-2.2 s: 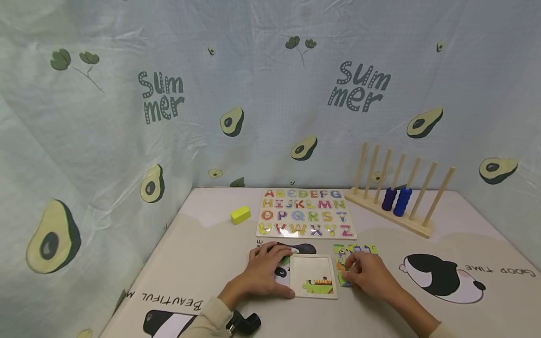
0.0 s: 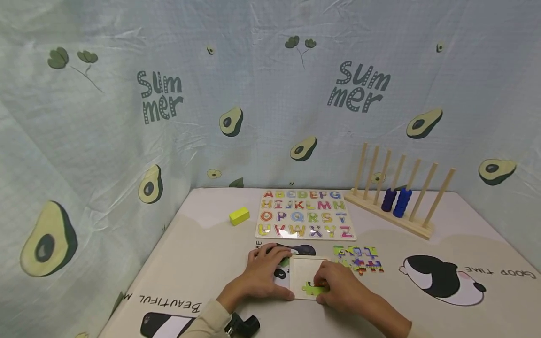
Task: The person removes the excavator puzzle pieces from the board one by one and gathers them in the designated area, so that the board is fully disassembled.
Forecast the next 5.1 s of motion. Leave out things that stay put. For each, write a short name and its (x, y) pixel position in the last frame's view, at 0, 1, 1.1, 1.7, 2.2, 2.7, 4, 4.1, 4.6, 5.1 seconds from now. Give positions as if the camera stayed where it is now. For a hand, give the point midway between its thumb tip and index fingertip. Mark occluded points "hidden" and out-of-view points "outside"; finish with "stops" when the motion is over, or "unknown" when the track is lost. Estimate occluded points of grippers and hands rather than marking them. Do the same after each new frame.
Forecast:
green edge puzzle piece: (313, 289) (313, 286) (317, 283) (355, 279) (363, 282) (364, 282) hidden hidden hidden hidden
right hand: (311, 294) (312, 280) (316, 277) (350, 272) (360, 275) (363, 279) (333, 275) (327, 278) (317, 290) (319, 286)

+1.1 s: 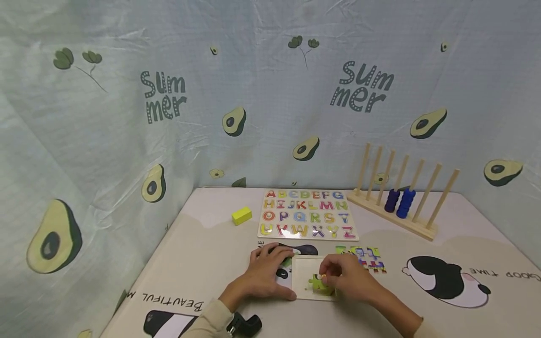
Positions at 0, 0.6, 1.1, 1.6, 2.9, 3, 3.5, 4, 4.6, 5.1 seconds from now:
green edge puzzle piece: (319, 284) (358, 279) (365, 283) (366, 283) hidden hidden hidden hidden hidden (365, 283)
green and orange corner puzzle piece: (328, 288) (328, 288) (328, 288) (328, 288) (328, 288) (328, 288) (327, 287) (328, 287) (341, 280) (366, 272)
right hand: (318, 277) (353, 273) (362, 276) (365, 280) (335, 276) (329, 278) (319, 290) (321, 287) (334, 274) (360, 271)

